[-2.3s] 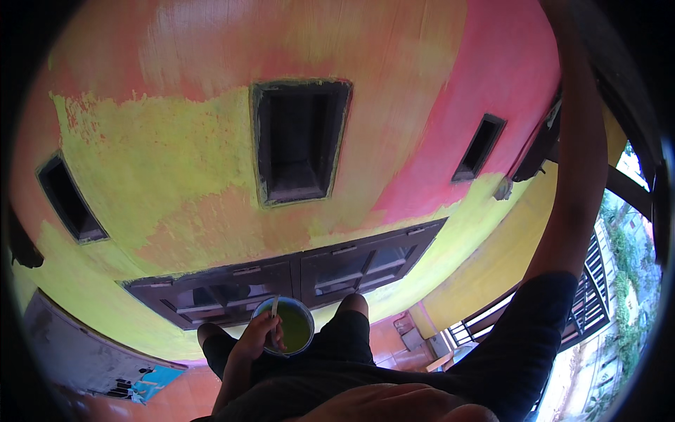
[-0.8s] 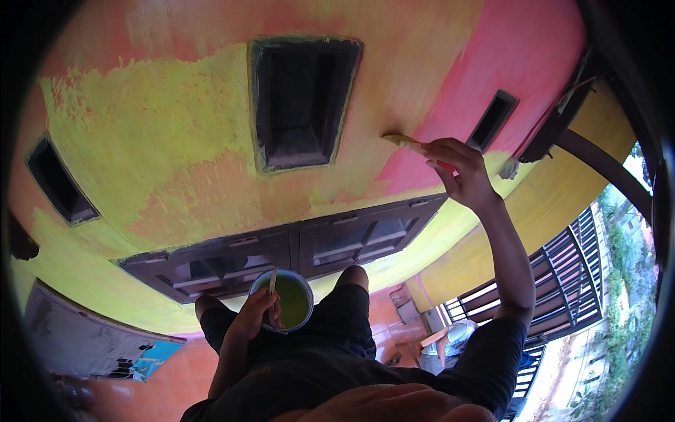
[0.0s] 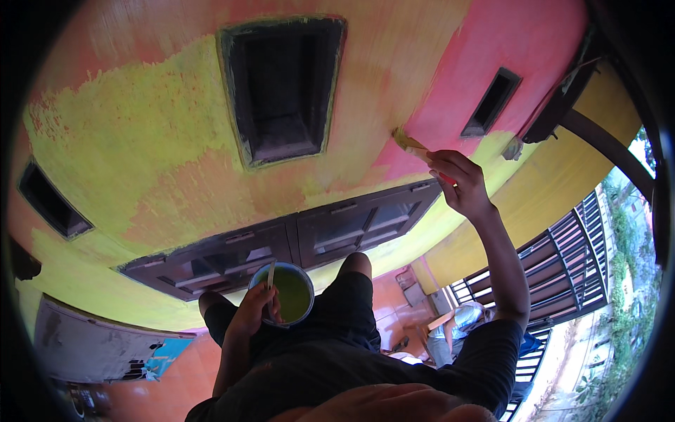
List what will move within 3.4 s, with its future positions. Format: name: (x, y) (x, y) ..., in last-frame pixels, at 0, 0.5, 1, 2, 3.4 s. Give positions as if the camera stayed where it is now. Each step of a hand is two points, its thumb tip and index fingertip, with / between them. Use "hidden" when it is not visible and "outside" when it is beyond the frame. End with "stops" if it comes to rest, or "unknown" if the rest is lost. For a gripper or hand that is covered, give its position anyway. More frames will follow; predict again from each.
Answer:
paintbrush with red-tipped handle: (420, 151) (450, 73) (413, 143) (422, 109) (459, 99)
right hand: (435, 167)/(433, 158) (462, 103)/(461, 94) (428, 165)/(426, 158) (434, 137)/(433, 129) (474, 121)/(473, 114)

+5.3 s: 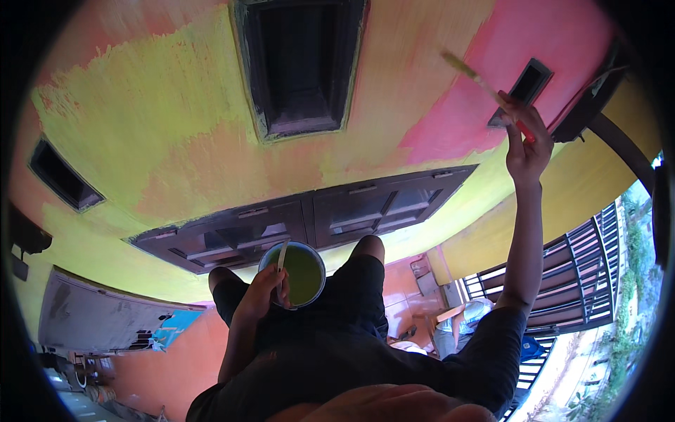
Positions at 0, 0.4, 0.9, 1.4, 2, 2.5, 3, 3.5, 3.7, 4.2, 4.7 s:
small blue paint bucket: (292, 274) (292, 271) (291, 270) (289, 272) (289, 271) (287, 271) (285, 267) (282, 259) (281, 256) (282, 252) (285, 246)
paintbrush with red-tipped handle: (486, 88) (433, 156) (341, 234) (290, 264) (292, 264) (305, 255) (302, 255) (301, 248) (300, 245) (322, 234) (373, 189)
left hand: (279, 270)/(286, 277) (277, 267)/(284, 275) (266, 270)/(275, 275) (259, 272)/(272, 277) (260, 272)/(272, 276) (261, 271)/(272, 279) (281, 255)/(286, 264) (283, 245)/(290, 248) (276, 240)/(285, 237) (276, 233)/(285, 232) (270, 225)/(280, 225)
right hand: (505, 115)/(504, 105) (439, 176)/(438, 170) (359, 235)/(355, 228) (286, 263)/(288, 260) (289, 260)/(291, 257) (307, 249)/(309, 246) (307, 250)/(308, 247) (305, 245)/(306, 241) (305, 243)/(306, 240) (341, 223)/(337, 222) (401, 187)/(393, 184)

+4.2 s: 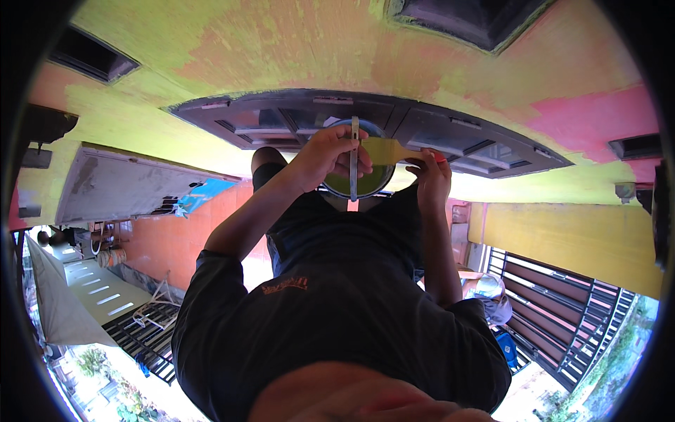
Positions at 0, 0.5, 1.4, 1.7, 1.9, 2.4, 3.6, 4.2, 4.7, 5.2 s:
paintbrush with red-tipped handle: (401, 153) (479, 135) hidden hidden hidden hidden hidden hidden hidden hidden
left hand: (354, 137)/(364, 139) (351, 126)/(362, 128) (348, 129)/(355, 134) (352, 130)/(359, 137) (357, 134)/(363, 140) (358, 136)/(364, 142) (360, 142)/(366, 148) (361, 143)/(368, 148) (363, 145)/(370, 150) (364, 148)/(370, 153)
right hand: (427, 151)/(422, 147) (508, 149)/(501, 140) unknown

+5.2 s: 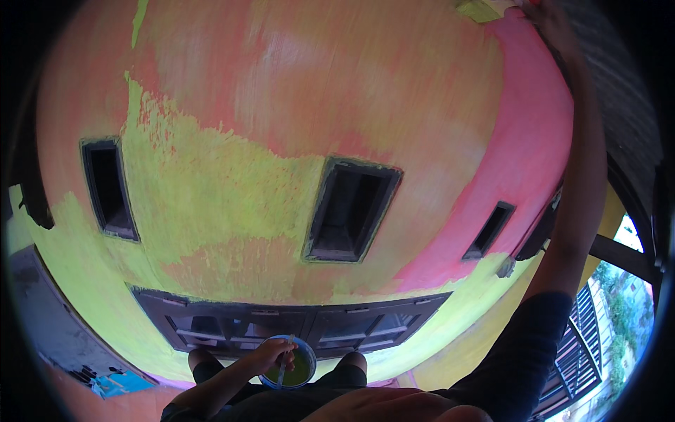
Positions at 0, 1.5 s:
paintbrush with red-tipped handle: (502, 5) (474, 47)
right hand: outside (496, 35)/(489, 29)

